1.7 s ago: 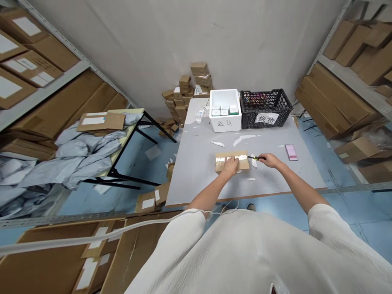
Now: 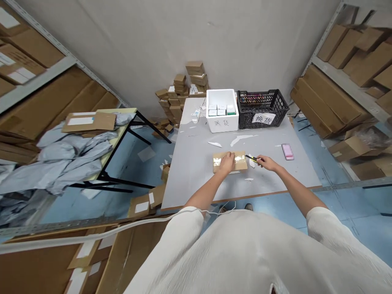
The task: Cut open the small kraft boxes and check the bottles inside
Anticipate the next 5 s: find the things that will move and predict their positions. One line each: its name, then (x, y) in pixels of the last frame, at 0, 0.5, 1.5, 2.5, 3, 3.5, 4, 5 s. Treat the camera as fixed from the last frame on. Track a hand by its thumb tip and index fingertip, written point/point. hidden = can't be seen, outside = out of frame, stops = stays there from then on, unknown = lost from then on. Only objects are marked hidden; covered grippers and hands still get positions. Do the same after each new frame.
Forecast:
small kraft cardboard box: (230, 162) (231, 161) (230, 162) (229, 163) (229, 163) (227, 164) (221, 164) (221, 166)
black and yellow utility knife: (255, 160) (254, 163) (258, 158) (239, 157) (240, 160) (242, 155) (242, 164) (249, 166)
left hand: (233, 162)/(235, 156) (233, 162)/(236, 153) (232, 162)/(236, 154) (227, 170)/(229, 165) (231, 165)/(229, 159) (235, 176)/(236, 159) (230, 173)/(232, 162) (230, 177)/(232, 165)
right hand: (257, 160)/(256, 161) (255, 165)/(253, 162) (259, 160)/(257, 156) (241, 160)/(240, 157) (239, 165)/(240, 164) (241, 159)/(242, 158) (238, 164)/(239, 164) (245, 167)/(247, 168)

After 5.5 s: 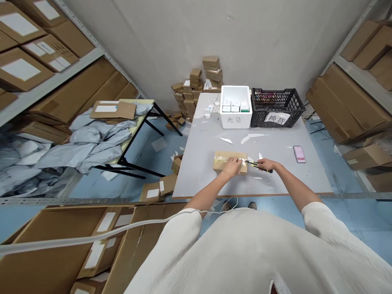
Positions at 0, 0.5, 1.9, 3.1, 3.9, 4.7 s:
black and yellow utility knife: (259, 166) (257, 169) (255, 165) (267, 161) (274, 166) (276, 170)
left hand: (238, 174)/(241, 163) (238, 174)/(242, 163) (238, 159)/(241, 152) (239, 166)/(239, 157) (232, 173)/(234, 164) (224, 164)/(223, 156)
right hand: (254, 167)/(256, 168) (253, 169)/(256, 169) (257, 169)/(254, 165) (268, 166)/(268, 161) (271, 173)/(274, 170) (244, 162)/(244, 155)

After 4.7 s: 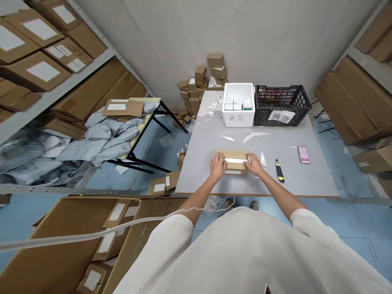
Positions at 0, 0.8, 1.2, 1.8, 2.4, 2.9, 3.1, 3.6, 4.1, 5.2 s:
left hand: (225, 162)/(225, 154) (227, 162)/(222, 146) (227, 164)/(227, 157) (225, 166)/(226, 166) (226, 176)/(229, 166) (224, 174)/(223, 161) (224, 174)/(224, 158) (225, 173)/(228, 150) (227, 175)/(227, 150) (230, 176)/(227, 152)
right hand: (245, 161)/(246, 154) (251, 160)/(251, 153) (249, 155)/(249, 151) (249, 155)/(249, 151) (243, 162)/(246, 151) (247, 162)/(248, 150) (252, 161)/(252, 150) (262, 163)/(265, 156) (246, 162)/(244, 158) (232, 169)/(229, 160)

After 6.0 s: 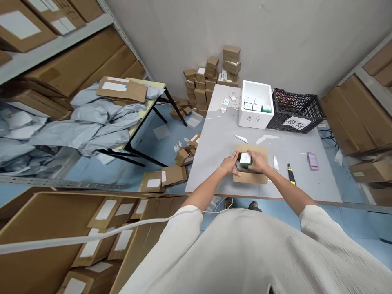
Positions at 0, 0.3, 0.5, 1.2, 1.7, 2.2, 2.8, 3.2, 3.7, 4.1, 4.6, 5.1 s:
small kraft cardboard box: (251, 165) (251, 166) (251, 166) (249, 162) (247, 163) (246, 158) (234, 139) (231, 137) stops
green and white product carton: (246, 160) (251, 156) (254, 151) (277, 149) (274, 153) (276, 153) (276, 153) (276, 153) (273, 153) (271, 155) (265, 160) (265, 161)
left hand: (241, 177)/(239, 151) (240, 177)/(239, 150) (240, 176)/(239, 150) (238, 175)/(235, 151) (233, 174)/(229, 156) (233, 169)/(233, 161) (226, 157)/(228, 148) (228, 156)/(230, 147) (256, 160)/(260, 152) (263, 165)/(264, 155) (260, 164)/(259, 151) (259, 166)/(260, 154)
right hand: (250, 165)/(247, 152) (252, 159)/(253, 146) (256, 153)/(260, 139) (277, 149)/(282, 141) (271, 155)/(276, 147) (257, 169)/(255, 162) (245, 152)/(245, 147) (247, 149)/(248, 141) (274, 155)/(277, 146) (271, 159)/(271, 147) (265, 164)/(266, 155) (267, 164)/(264, 161)

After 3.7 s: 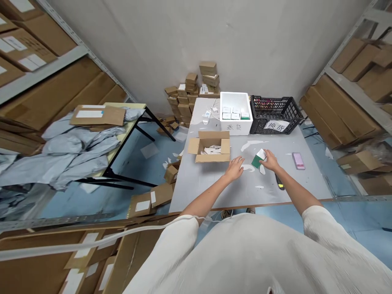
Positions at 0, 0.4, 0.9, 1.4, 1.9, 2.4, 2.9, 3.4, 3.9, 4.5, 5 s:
green and white product carton: (258, 158) (256, 160) (250, 167) (250, 168) stops
left hand: (242, 168)/(245, 159) (250, 172)/(251, 162) (248, 171)/(245, 157) (247, 174)/(247, 161) (249, 173)/(248, 161) (249, 175)/(249, 159) (248, 174)/(253, 162) (248, 173)/(249, 165) (248, 173)/(249, 167) (249, 173)/(250, 165) (252, 174)/(250, 161)
right hand: (261, 160)/(262, 150) (259, 164)/(257, 152) (252, 171)/(252, 161) (254, 171)/(251, 167) (254, 170)/(251, 166) (254, 161)/(254, 156) (255, 166)/(250, 159) (258, 166)/(252, 166) (253, 167)/(253, 167) (252, 168)/(250, 165) (253, 169)/(254, 164)

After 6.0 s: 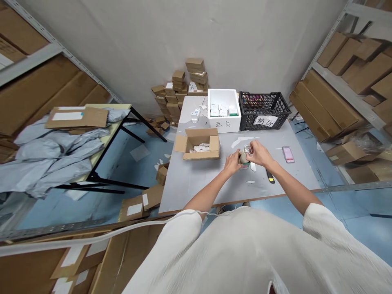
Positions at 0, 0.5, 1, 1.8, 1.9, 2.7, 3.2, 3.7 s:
left hand: (243, 165)/(240, 149) (242, 168)/(239, 152) (248, 161)/(244, 150) (245, 156)/(239, 146) (245, 155)/(239, 145) (245, 156)/(240, 148) (245, 157)/(240, 148) (245, 153)/(239, 147)
right hand: (249, 154)/(249, 149) (253, 149)/(255, 143) (252, 138)/(257, 134) (245, 147)/(246, 147) (247, 146)/(247, 146) (244, 150)/(245, 149) (243, 151)/(245, 148) (243, 150)/(245, 145)

